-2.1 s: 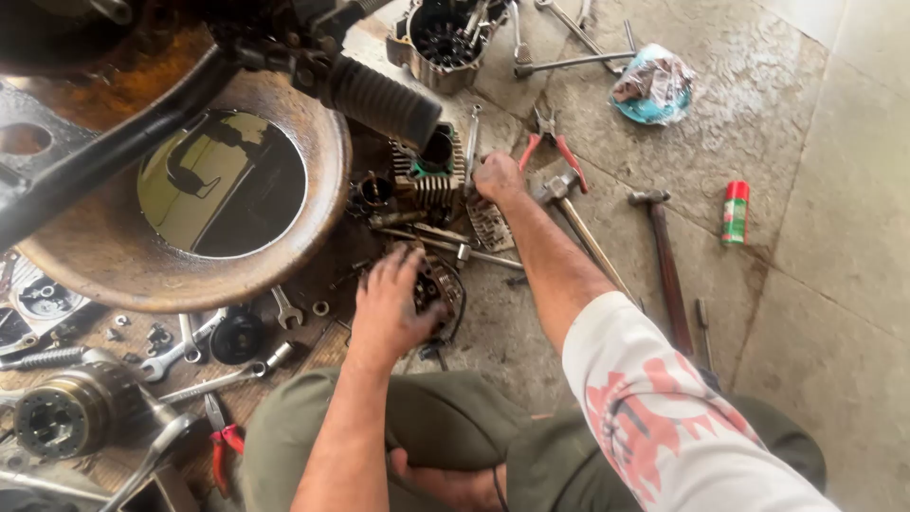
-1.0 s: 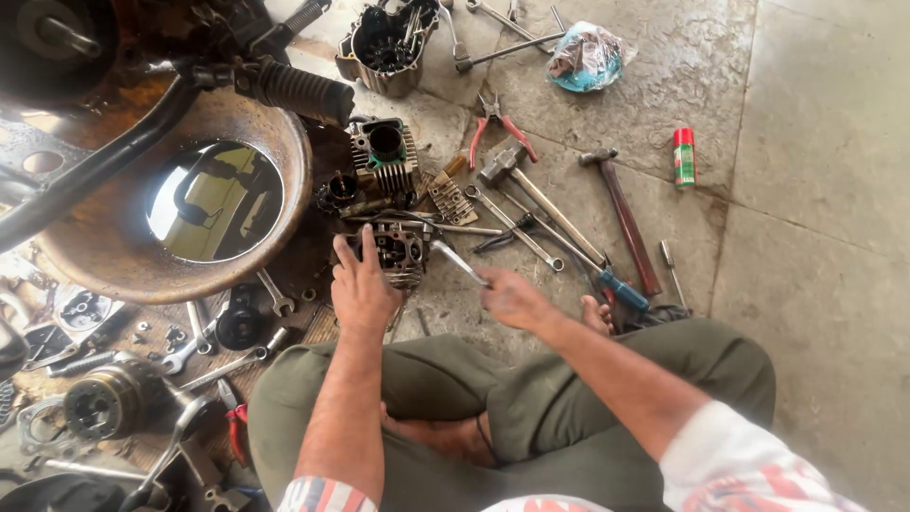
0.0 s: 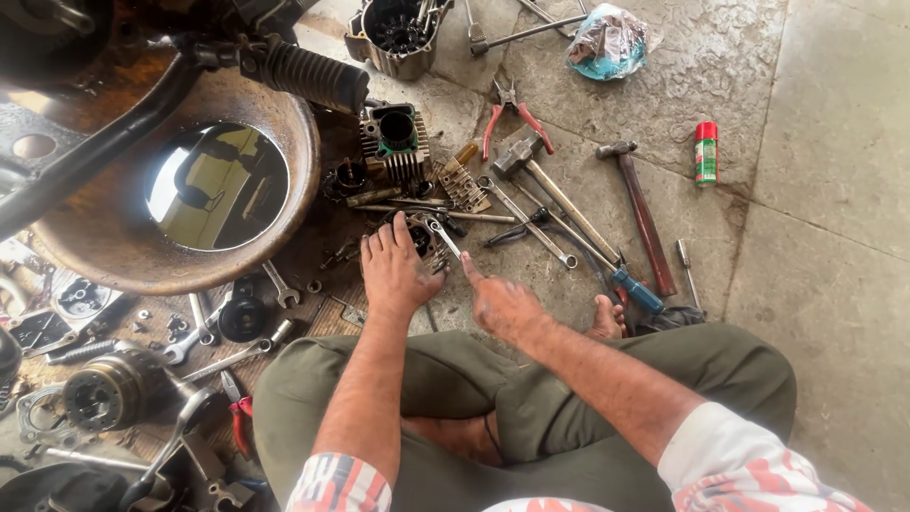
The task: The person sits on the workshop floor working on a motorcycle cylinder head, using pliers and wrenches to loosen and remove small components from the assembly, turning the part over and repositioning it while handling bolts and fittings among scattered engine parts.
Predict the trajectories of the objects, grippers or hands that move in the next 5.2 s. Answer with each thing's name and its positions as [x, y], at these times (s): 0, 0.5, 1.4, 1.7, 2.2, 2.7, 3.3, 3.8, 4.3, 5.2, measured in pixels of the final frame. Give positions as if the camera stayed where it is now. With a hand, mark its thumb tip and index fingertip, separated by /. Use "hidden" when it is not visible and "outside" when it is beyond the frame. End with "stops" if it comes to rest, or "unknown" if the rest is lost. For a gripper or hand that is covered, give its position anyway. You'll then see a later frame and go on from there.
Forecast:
motorcycle cylinder head: [418, 242] [417, 246] [425, 261] [429, 255] [425, 252] [418, 256] [416, 258] [420, 258] [420, 255] [409, 256]
silver ring wrench: [454, 249] [451, 247] [437, 225] [467, 224] [459, 217] stops
left hand: [445, 273]/[394, 211] [433, 278]/[405, 210] [429, 295]/[427, 222] [438, 292]/[427, 219] [445, 284]/[402, 205] [399, 253]/[351, 213] [378, 240]/[347, 217] [371, 239]/[347, 219] [371, 239]/[361, 231] [437, 256]/[436, 285]
right hand: [489, 300]/[469, 252] [488, 294]/[474, 253] [439, 186]/[431, 187] [482, 237]/[476, 242] [456, 244]/[462, 245] [459, 239]/[475, 249] [460, 240]/[467, 244] [462, 240]/[470, 242] [459, 237]/[471, 239] [463, 237]/[448, 218]

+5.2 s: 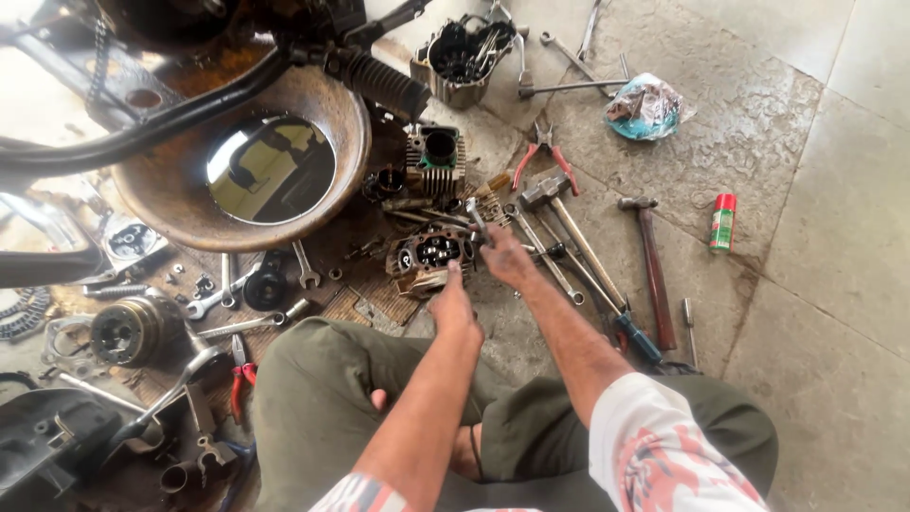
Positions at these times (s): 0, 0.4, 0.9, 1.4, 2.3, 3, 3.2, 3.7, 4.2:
motorcycle cylinder head: [429, 257] [434, 263] [431, 262] [440, 247] stops
silver ring wrench: [482, 226] [474, 236] [490, 235] [478, 253] [469, 266] [474, 262] [476, 260] [505, 237] [484, 260]
left hand: [455, 262]/[448, 290] [440, 269]/[423, 292] [419, 267]/[401, 247] [442, 272]/[423, 205] [445, 276]/[428, 221] [451, 278]/[433, 217] stops
right hand: [482, 251]/[472, 231] [485, 260]/[468, 252] [497, 254]/[490, 253] [483, 255]/[477, 267] [482, 307]/[480, 262] [497, 313]/[487, 268] [500, 308]/[489, 264] [504, 278]/[501, 249] [501, 289]/[490, 260]

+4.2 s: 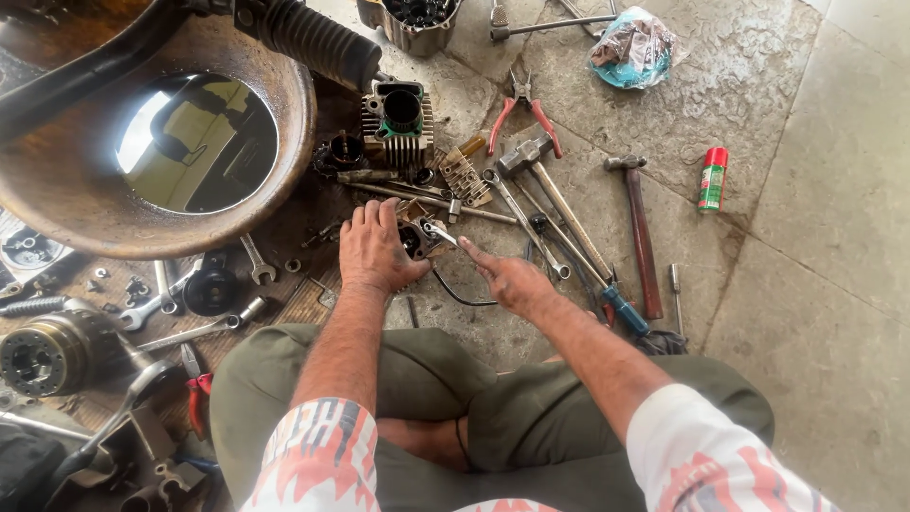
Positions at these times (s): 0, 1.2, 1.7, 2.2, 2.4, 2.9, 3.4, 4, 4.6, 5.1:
silver ring wrench: [456, 243] [462, 249] [465, 241] [462, 223] [454, 210] [456, 215] [488, 245] [466, 195] [443, 203] [445, 199]
right hand: [478, 274]/[463, 242] [472, 265]/[497, 275] [479, 253]/[500, 256] [481, 227]/[496, 223] [474, 196]/[480, 195] [456, 213]/[462, 230] [446, 225]/[462, 246] [447, 203]/[462, 204] [428, 223]/[449, 226] [433, 221]/[452, 224]

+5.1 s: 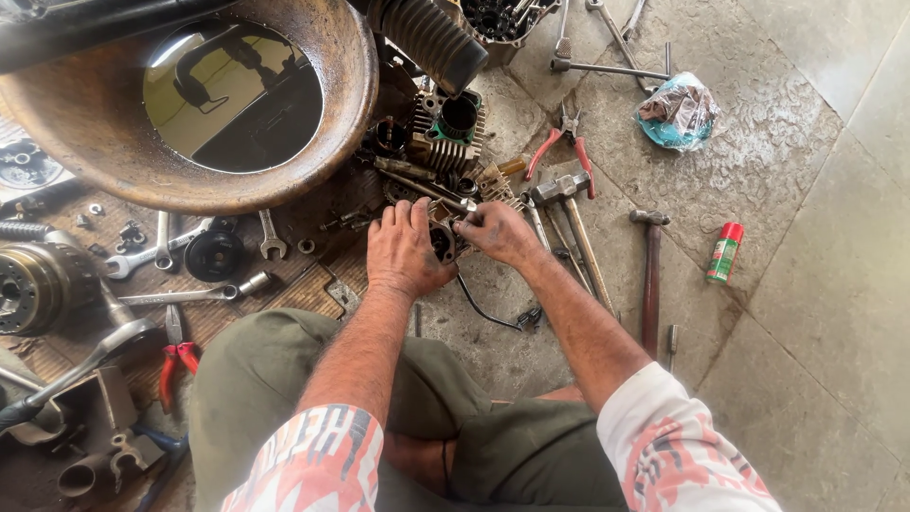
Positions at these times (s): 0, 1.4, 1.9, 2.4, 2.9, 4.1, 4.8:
motorcycle cylinder head: [439, 238] [439, 236] [441, 235] [446, 237] [459, 242] [433, 254] [433, 254]
silver ring wrench: [473, 209] [466, 214] [461, 212] [466, 227] [488, 218] [541, 220] [550, 262]
red-handled needle-nose pliers: [176, 350] [176, 350] [176, 350] [176, 350] [176, 350] [189, 314] [509, 292]
left hand: [453, 271]/[421, 199] [451, 268]/[422, 197] [454, 267]/[423, 196] [452, 271]/[433, 200] [447, 269]/[454, 205] [192, 321]/[169, 321] [518, 300]/[496, 282]
right hand: [457, 229]/[473, 235] [457, 233]/[468, 230] [459, 228]/[468, 230] [461, 237]/[467, 228] [472, 244]/[485, 242] [526, 245]/[547, 233] [488, 354]/[492, 307]

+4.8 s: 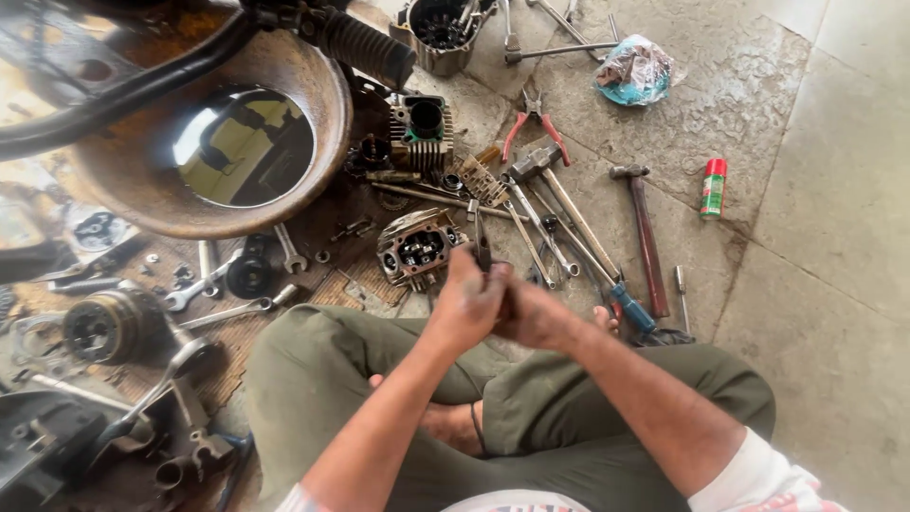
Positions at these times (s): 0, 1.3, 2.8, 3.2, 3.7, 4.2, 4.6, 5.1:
motorcycle cylinder head: [421, 247] [437, 248] [451, 248] [455, 247] stops
red-handled needle-nose pliers: [483, 259] [487, 254] [499, 254] [495, 216] [526, 235] [506, 249] [475, 199] [506, 250]
left hand: [496, 267]/[476, 258] [430, 228]/[423, 211] [443, 225]/[431, 223] stops
right hand: [486, 327]/[483, 285] [521, 284]/[513, 246] [535, 286]/[529, 240] [517, 202]/[520, 196] [551, 252]/[536, 242] [541, 265]/[535, 251] [501, 164]/[493, 168] [540, 273]/[530, 259]

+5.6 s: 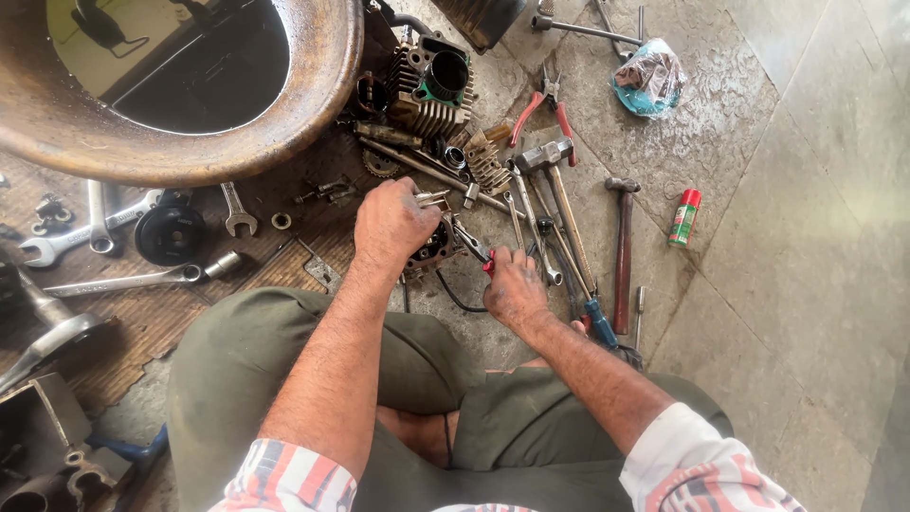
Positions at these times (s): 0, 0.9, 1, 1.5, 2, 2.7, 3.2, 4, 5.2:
red-handled needle-nose pliers: [481, 253] [507, 254] [493, 251] [488, 237] [513, 171] [486, 239] [514, 249] [479, 279] [479, 279]
right hand: [501, 284]/[502, 262] [518, 271]/[503, 253] [510, 279]/[502, 261] [505, 242]/[506, 240] [510, 194]/[515, 188] [509, 251]/[507, 243] [505, 258]/[517, 251] [454, 229]/[462, 232] [455, 233]/[458, 231]

